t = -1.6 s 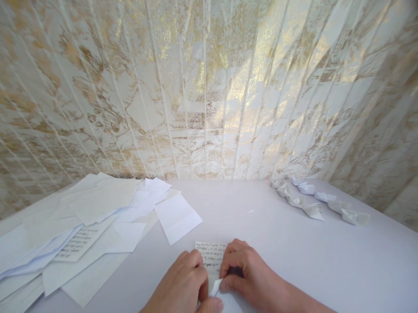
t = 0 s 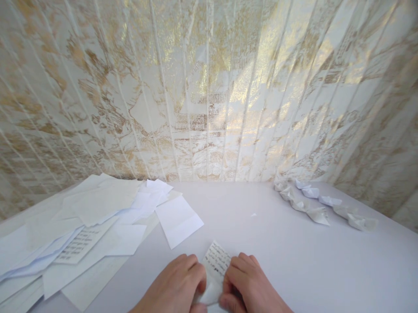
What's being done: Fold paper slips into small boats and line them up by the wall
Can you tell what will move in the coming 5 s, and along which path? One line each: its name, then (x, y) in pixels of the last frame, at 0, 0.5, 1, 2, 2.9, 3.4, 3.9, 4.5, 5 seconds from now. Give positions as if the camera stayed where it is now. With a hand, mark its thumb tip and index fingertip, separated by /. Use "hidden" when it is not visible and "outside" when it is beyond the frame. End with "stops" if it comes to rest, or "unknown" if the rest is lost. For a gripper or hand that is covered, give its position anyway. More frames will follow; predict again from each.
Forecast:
left hand: (190, 307)/(200, 299) (196, 290)/(197, 297) (198, 282)/(200, 291) (201, 276)/(200, 289) (201, 273)/(200, 282) (198, 274)/(194, 283) (209, 279)/(196, 275) (190, 283)/(194, 275) (191, 287)/(197, 272)
right hand: (230, 298)/(225, 299) (226, 297)/(222, 301) (227, 285)/(224, 293) (238, 283)/(232, 290) (225, 289)/(225, 292) (226, 290)/(215, 287) (226, 291)/(216, 292) (228, 291)/(213, 287) (231, 300)/(220, 243)

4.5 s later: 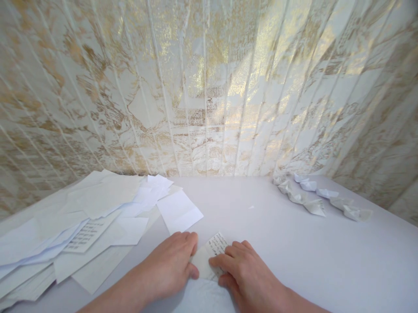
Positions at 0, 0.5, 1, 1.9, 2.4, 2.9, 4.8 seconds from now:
white paper slip with handwriting: (209, 257) (215, 259) (217, 257) (220, 270) (218, 264) (217, 256) (214, 256)
left hand: (190, 268)/(194, 262) (191, 272)/(196, 258) (201, 267)/(216, 243) (207, 262)/(216, 266) (202, 283)/(211, 279) (214, 286)/(212, 280) unknown
right hand: (226, 276)/(212, 272) (229, 283)/(219, 233) (232, 267)/(227, 223) (227, 259)/(229, 268) (236, 270)/(227, 270) (232, 264)/(233, 271) (235, 257)/(232, 262)

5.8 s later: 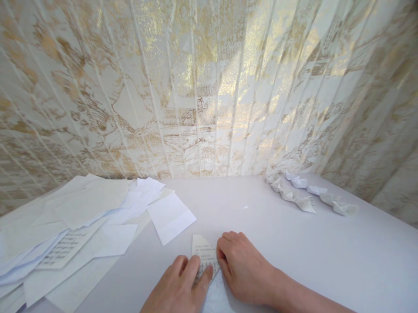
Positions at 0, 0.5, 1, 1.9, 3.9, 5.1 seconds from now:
white paper slip with handwriting: (206, 260) (205, 259) (207, 260) (206, 257) (206, 266) (202, 278)
right hand: (222, 256)/(221, 263) (221, 258)/(223, 262) (233, 250)/(229, 253) (224, 257)/(225, 257) (222, 265)/(220, 256) (215, 301)/(211, 285)

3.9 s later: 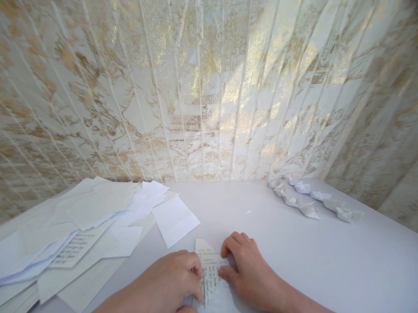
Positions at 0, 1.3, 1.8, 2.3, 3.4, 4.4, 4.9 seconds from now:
white paper slip with handwriting: (210, 270) (207, 281) (206, 280) (205, 277) (212, 277) (216, 276) (213, 272)
left hand: outside (184, 287)/(208, 286) unknown
right hand: (225, 269)/(223, 260) (219, 305)/(214, 288) (214, 312)/(213, 289) (222, 287)/(216, 291) (230, 281)/(227, 281) (234, 297)/(235, 278) (233, 287)/(230, 275)

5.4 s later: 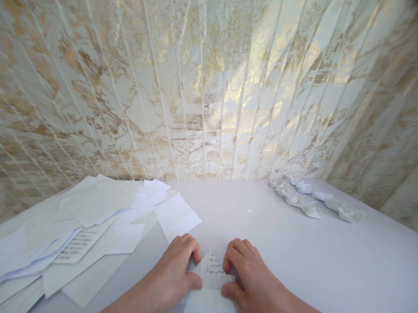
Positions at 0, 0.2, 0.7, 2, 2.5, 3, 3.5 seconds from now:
white paper slip with handwriting: (212, 270) (211, 271) (211, 268) (212, 264) (209, 259) stops
left hand: (191, 280)/(196, 265) (193, 277)/(195, 265) (212, 276)/(207, 279) (197, 282)/(209, 286) (196, 259)/(193, 274) (197, 254)/(193, 267) (196, 256)/(194, 265)
right hand: (234, 290)/(228, 276) (233, 288)/(226, 279) (226, 275)/(229, 274) (230, 279)/(228, 285) (225, 256)/(227, 268) (226, 256)/(227, 266) (226, 256)/(227, 264)

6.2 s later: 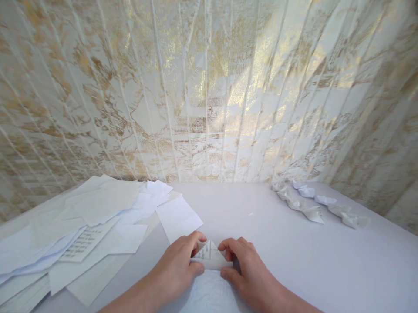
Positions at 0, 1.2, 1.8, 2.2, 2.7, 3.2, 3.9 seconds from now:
white paper slip with handwriting: (210, 256) (218, 248) (221, 249) (221, 252) (219, 253) (221, 256) (218, 258)
left hand: (195, 269)/(206, 249) (220, 248)/(217, 229) (222, 256)/(214, 257) (223, 253)/(218, 252) (225, 252)/(218, 253) (227, 257)/(219, 259) (227, 274)/(227, 236)
right hand: (231, 272)/(220, 257) (225, 246)/(230, 253) (232, 261)/(226, 250) (230, 257)/(224, 249) (228, 253)/(226, 261) (227, 252)/(226, 261) (225, 271)/(232, 277)

